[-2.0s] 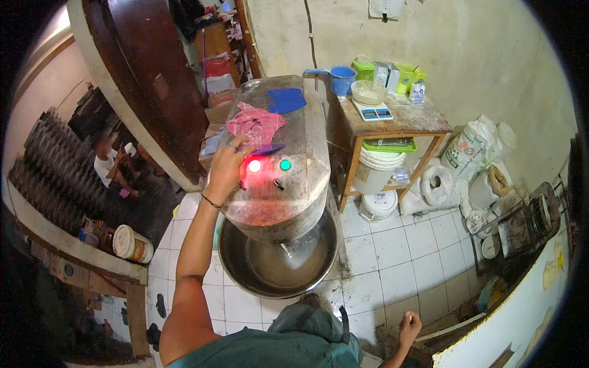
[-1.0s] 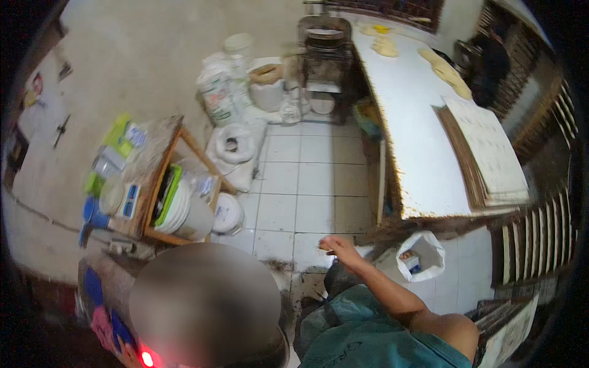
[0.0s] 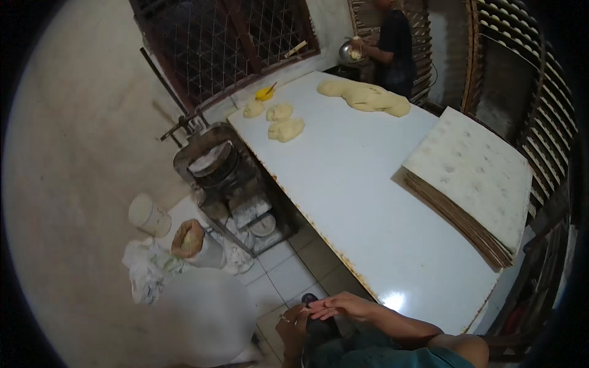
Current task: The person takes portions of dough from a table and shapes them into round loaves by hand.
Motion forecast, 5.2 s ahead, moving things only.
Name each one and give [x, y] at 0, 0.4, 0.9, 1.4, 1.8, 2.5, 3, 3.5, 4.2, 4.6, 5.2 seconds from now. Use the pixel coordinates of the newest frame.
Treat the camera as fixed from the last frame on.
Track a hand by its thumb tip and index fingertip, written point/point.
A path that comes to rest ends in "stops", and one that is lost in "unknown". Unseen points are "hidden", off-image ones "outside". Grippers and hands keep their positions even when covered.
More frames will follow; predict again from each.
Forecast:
portion of dough: [253, 109] [253, 109] [253, 109] [253, 109] [253, 109] [253, 109] [253, 109] [253, 109] [253, 109] [248, 110] [300, 52]
left hand: [301, 312]/[302, 310] [246, 219]/[270, 217] [268, 170]/[275, 172] [250, 169]/[251, 174] [264, 166]/[264, 167] [309, 157]/[305, 146] [284, 145]/[281, 137] [278, 136]/[283, 133] [209, 112]/[203, 105] [208, 113]/[206, 109] [198, 102]/[200, 102]
right hand: [326, 301]/[314, 307] [263, 228]/[263, 217] [385, 132]/[377, 139] [364, 115]/[375, 99] [367, 111]/[373, 102] [382, 120]/[389, 115] [307, 155]/[309, 152] [304, 132]/[310, 119] [267, 111]/[272, 120] [249, 110]/[252, 108] [286, 29]/[288, 22]

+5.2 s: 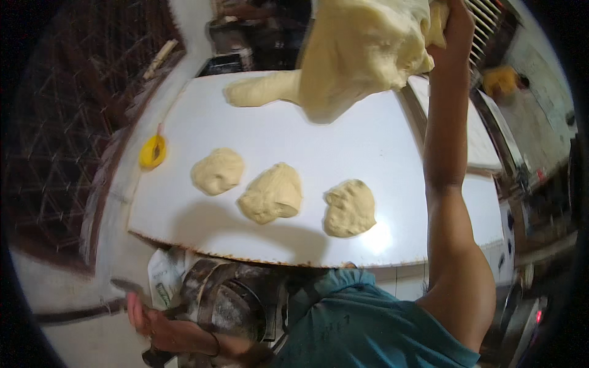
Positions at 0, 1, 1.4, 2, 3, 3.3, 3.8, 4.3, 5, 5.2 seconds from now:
portion of dough: [368, 51] [410, 200] [482, 164] [419, 234] [483, 185] [433, 236] [439, 212] [440, 201] [440, 233] [442, 219]
left hand: [145, 308]/[134, 295] [399, 197]/[395, 188] [461, 173]/[448, 142] [399, 234]/[393, 231] [474, 206]/[469, 186] [427, 253]/[421, 244] [454, 194]/[451, 179] [440, 176]/[436, 185] [435, 242]/[434, 228] [441, 198]/[439, 186]
right hand: [415, 11]/outside [412, 209]/[410, 195] [489, 177]/[492, 165] [428, 252]/[421, 239] [476, 205]/[485, 195] [428, 258]/[433, 251] [457, 215]/[466, 217] [447, 180]/[445, 179] [431, 247]/[442, 236] [454, 213]/[463, 211]

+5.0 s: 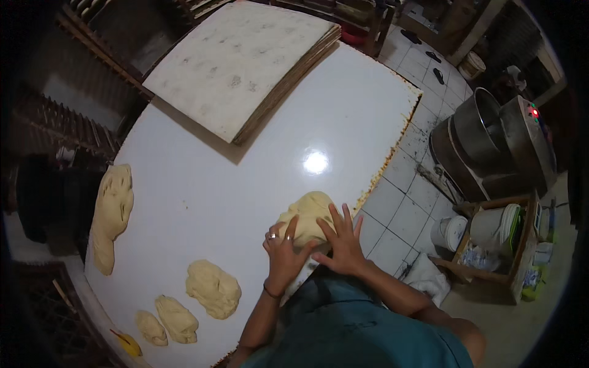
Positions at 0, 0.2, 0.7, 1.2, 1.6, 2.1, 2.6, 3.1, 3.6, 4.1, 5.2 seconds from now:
portion of dough: [308, 219] [299, 193] [278, 170] [300, 184] [308, 224] [298, 209] [296, 175] [322, 225] [309, 203] [290, 183] [287, 192]
left hand: [309, 240]/[295, 221] [276, 168]/[262, 156] [246, 161]/[265, 152] [269, 148]/[274, 150] [305, 199]/[297, 209] [244, 192]/[263, 181] [246, 179]/[250, 176] [313, 198]/[314, 207] [269, 208]/[284, 191] [264, 150]/[271, 164] [255, 219]/[270, 204]
right hand: [310, 249]/[317, 215] [309, 167]/[323, 142] [280, 138]/[263, 154] [296, 140]/[296, 153] [302, 205]/[301, 209] [332, 173]/[320, 169] [291, 129]/[286, 137] [315, 198]/[316, 202] [330, 179]/[315, 175] [278, 144]/[277, 158] [281, 152]/[270, 155]

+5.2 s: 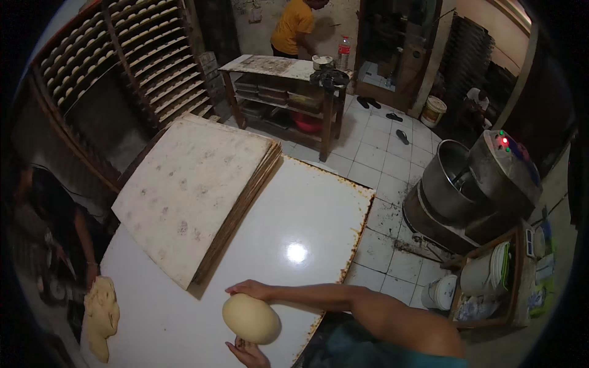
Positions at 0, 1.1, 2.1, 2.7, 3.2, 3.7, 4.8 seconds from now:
portion of dough: [250, 318] [276, 326] hidden hidden hidden hidden hidden
portion of dough: outside outside outside outside hidden [198, 346] [223, 349]
left hand: [224, 342]/[236, 329] [245, 346]/[248, 327] unknown
right hand: [237, 288]/[229, 289] [284, 297]/[269, 305] unknown

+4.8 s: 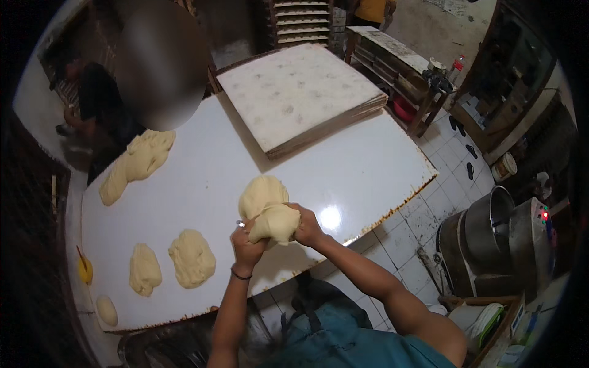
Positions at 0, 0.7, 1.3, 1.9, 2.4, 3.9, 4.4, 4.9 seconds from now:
portion of dough: [269, 212] [272, 209] [262, 176] [275, 255] [264, 222] [258, 209] [275, 216] [273, 243]
left hand: [273, 231]/[265, 222] [245, 185]/[237, 175] [261, 178]/[256, 172] [264, 288]/[268, 272] [272, 194]/[274, 194] [235, 201]/[250, 204] [224, 243]/[225, 247] [273, 218]/[275, 231]
right hand: [278, 228]/[278, 206] [320, 200]/[334, 184] [259, 177]/[264, 161] [314, 288]/[293, 265] [277, 224]/[287, 209] [270, 192]/[273, 192] [287, 173]/[289, 173] [275, 225]/[279, 233]

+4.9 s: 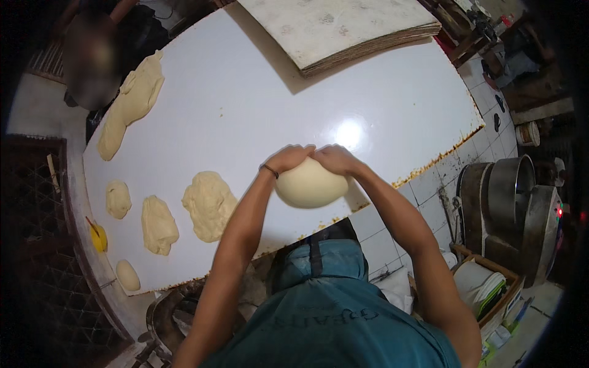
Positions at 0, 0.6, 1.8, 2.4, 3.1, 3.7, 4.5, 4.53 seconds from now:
portion of dough: [312, 182] [306, 173] [315, 178] [304, 158] [321, 167] [176, 243] [146, 268] [146, 268]
left hand: [309, 149]/[309, 163] [267, 175]/[284, 162] [260, 185]/[277, 166] [266, 146]/[281, 139] [285, 192]/[290, 165] [155, 338]/[139, 319] [206, 333]/[204, 326] [205, 331]/[204, 324]
right hand: [313, 158]/[315, 166] [337, 151]/[319, 143] [349, 142]/[330, 141] [294, 128]/[289, 142] [332, 139]/[313, 146] [158, 221]/[150, 231] [157, 218]/[154, 204] [158, 223]/[156, 210]

